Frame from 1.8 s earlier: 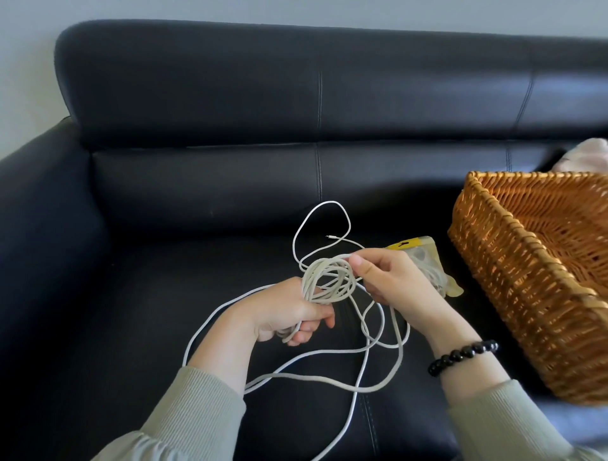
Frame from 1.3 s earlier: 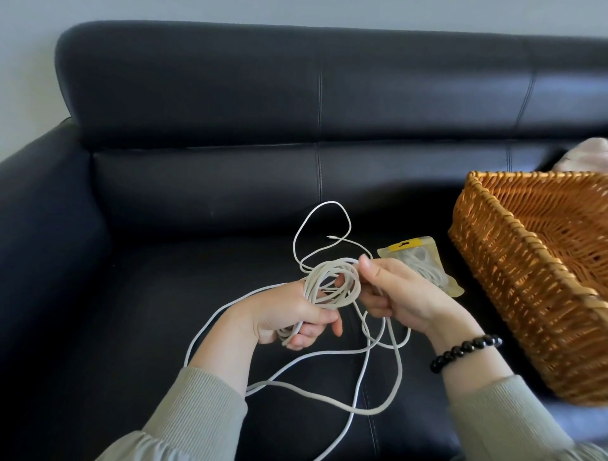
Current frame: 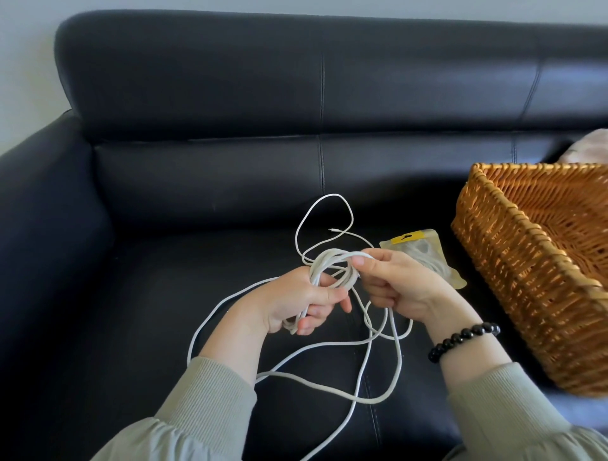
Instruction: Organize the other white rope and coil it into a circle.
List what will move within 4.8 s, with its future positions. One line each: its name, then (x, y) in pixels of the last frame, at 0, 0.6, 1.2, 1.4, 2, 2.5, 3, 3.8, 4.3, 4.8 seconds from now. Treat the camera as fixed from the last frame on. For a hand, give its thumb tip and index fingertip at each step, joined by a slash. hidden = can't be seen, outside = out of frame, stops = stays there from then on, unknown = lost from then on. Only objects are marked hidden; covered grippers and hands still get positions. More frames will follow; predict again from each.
long white rope: (331, 276) (329, 273) (321, 266) (301, 253) (290, 251) (285, 262) (269, 263) (267, 256) (329, 286) (344, 304)
left hand: (348, 292)/(346, 313) (343, 288)/(340, 313) (337, 267)/(337, 291) (316, 243)/(318, 264) (314, 234)/(319, 244) (279, 226)/(293, 232) (253, 224)/(263, 236) (275, 243)/(280, 253) (338, 252)/(342, 304) (349, 341)/(340, 338)
right hand: (348, 260)/(357, 272) (357, 236)/(368, 257) (353, 240)/(362, 265) (360, 246)/(355, 260) (321, 273)/(321, 284) (324, 277)/(325, 290) (327, 277)/(326, 288) (347, 282)/(329, 290) (357, 258)/(348, 258) (348, 262)/(348, 267)

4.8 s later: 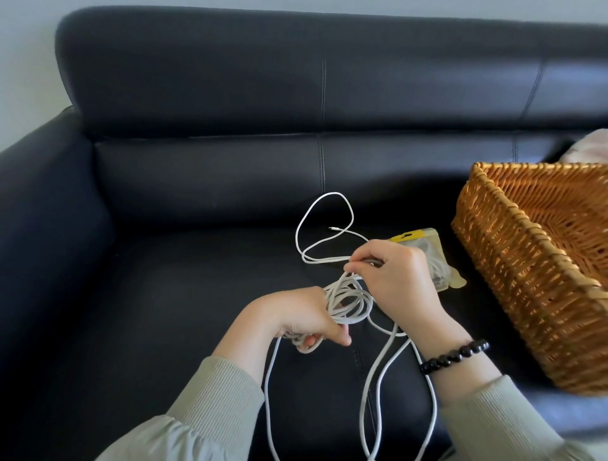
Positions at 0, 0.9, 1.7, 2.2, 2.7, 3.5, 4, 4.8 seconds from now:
long white rope: (344, 302) (311, 256) (271, 256) (265, 250) (295, 255) (344, 308) (329, 294) (334, 306)
left hand: (349, 339)/(339, 336) (330, 254)/(331, 268) (261, 228)/(277, 229) (277, 234)/(287, 239) (297, 255)/(292, 260) (343, 337)/(334, 335) (332, 316)/(327, 328) (332, 337)/(320, 344)
right hand: (348, 260)/(348, 265) (355, 249)/(369, 271) (317, 293)/(310, 304) (314, 290)/(327, 300) (337, 283)/(349, 291) (348, 261)/(352, 273) (351, 257)/(366, 280) (344, 286)/(343, 298)

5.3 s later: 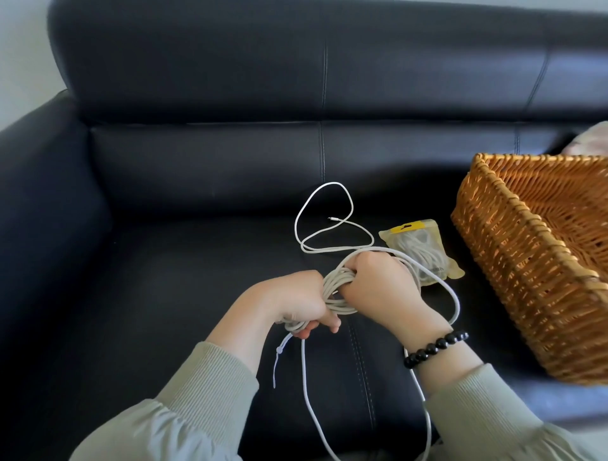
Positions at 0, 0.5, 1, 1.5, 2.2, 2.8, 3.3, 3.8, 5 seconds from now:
long white rope: (336, 292) (337, 290) (320, 278) (320, 280) (305, 247) (303, 253) (293, 260) (258, 233) (332, 288)
left hand: (336, 323)/(322, 327) (336, 315)/(325, 321) (316, 298)/(309, 311) (315, 298)/(302, 310) (326, 238)/(338, 240) (321, 232)/(340, 246) (289, 223)/(301, 233) (273, 216)/(279, 244) (337, 317)/(317, 306)
right hand: (343, 276)/(348, 286) (369, 287)/(364, 290) (337, 262)/(358, 285) (347, 253)/(349, 226) (351, 250)/(360, 257) (339, 285)/(349, 302) (330, 296)/(340, 309) (319, 295)/(312, 300) (334, 262)/(351, 271)

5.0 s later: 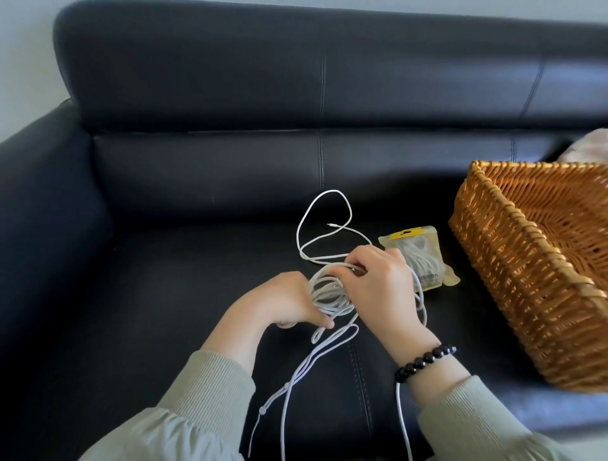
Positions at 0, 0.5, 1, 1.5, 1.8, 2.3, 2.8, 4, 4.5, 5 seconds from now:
long white rope: (330, 295) (330, 280) (322, 265) (301, 245) (284, 242) (278, 246) (282, 244) (256, 254) stops
left hand: (334, 323)/(315, 312) (331, 304)/(318, 307) (330, 280)/(319, 295) (315, 249)/(310, 268) (299, 235)/(304, 249) (288, 223)/(303, 218) (297, 226)/(309, 233) (240, 218)/(251, 227) (234, 218)/(245, 225) (236, 220)/(245, 228)
right hand: (331, 269)/(348, 278) (355, 258)/(350, 268) (349, 267)/(363, 249) (360, 266)/(351, 264) (365, 259)/(349, 251) (350, 287)/(324, 283) (319, 271)/(326, 274) (311, 297)/(325, 278) (353, 301)/(332, 282) (344, 272)/(328, 265)

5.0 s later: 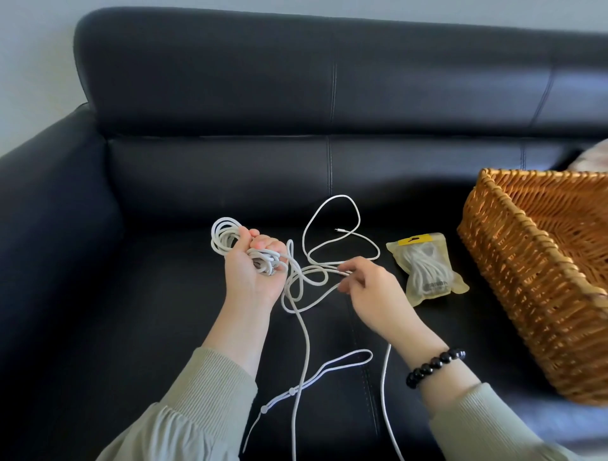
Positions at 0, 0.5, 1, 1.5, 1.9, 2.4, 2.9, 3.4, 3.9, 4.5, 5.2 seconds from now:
long white rope: (266, 259) (266, 258) (257, 263) (253, 263) (255, 262) (263, 260) (258, 260) (232, 259) (239, 255) (253, 251) (283, 252)
left hand: (247, 224)/(257, 232) (252, 224)/(260, 231) (242, 237)/(251, 243) (236, 235)/(244, 242) (236, 233)/(246, 241) (251, 231)/(262, 239) (243, 232)/(249, 239) (212, 236)/(216, 241) (219, 227)/(224, 237) (253, 213)/(258, 223) (291, 218)/(294, 229)
right hand: (353, 278)/(337, 270) (335, 264)/(325, 274) (384, 246)/(389, 252) (337, 288)/(319, 298) (299, 302)/(304, 311) (320, 294)/(302, 287) (335, 317)/(322, 334) (329, 267)/(354, 302) (362, 292)/(354, 278) (361, 267)/(355, 257) (360, 268)/(343, 265)

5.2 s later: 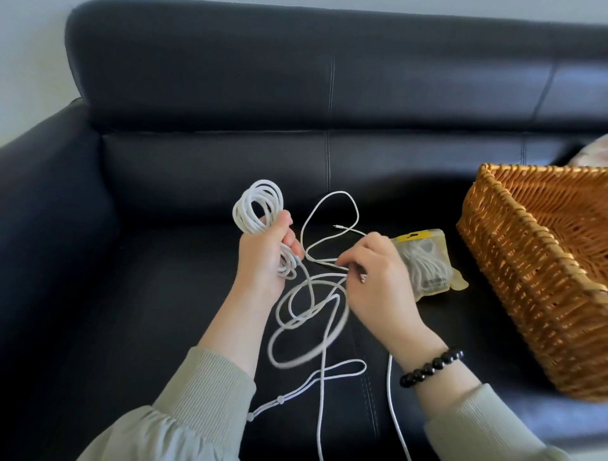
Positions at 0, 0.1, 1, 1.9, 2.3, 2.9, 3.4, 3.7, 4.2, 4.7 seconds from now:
long white rope: (279, 249) (276, 248) (318, 251) (330, 272) (334, 276) (342, 273) (348, 272) (343, 282) stops
left hand: (288, 214)/(290, 225) (280, 210)/(282, 222) (325, 257)/(314, 278) (340, 288)/(339, 284) (345, 299)/(334, 301) (263, 249)/(290, 256) (352, 318)/(349, 278) (361, 308)/(366, 293) (346, 306)/(353, 320) (329, 289)/(327, 304)
right hand: (358, 265)/(340, 261) (345, 271)/(325, 269) (359, 243)/(349, 254) (338, 277)/(332, 233) (345, 266)/(327, 255) (385, 252)/(377, 249) (393, 244)/(375, 233) (359, 267)/(349, 252) (356, 275)/(340, 257) (351, 271)/(333, 261)

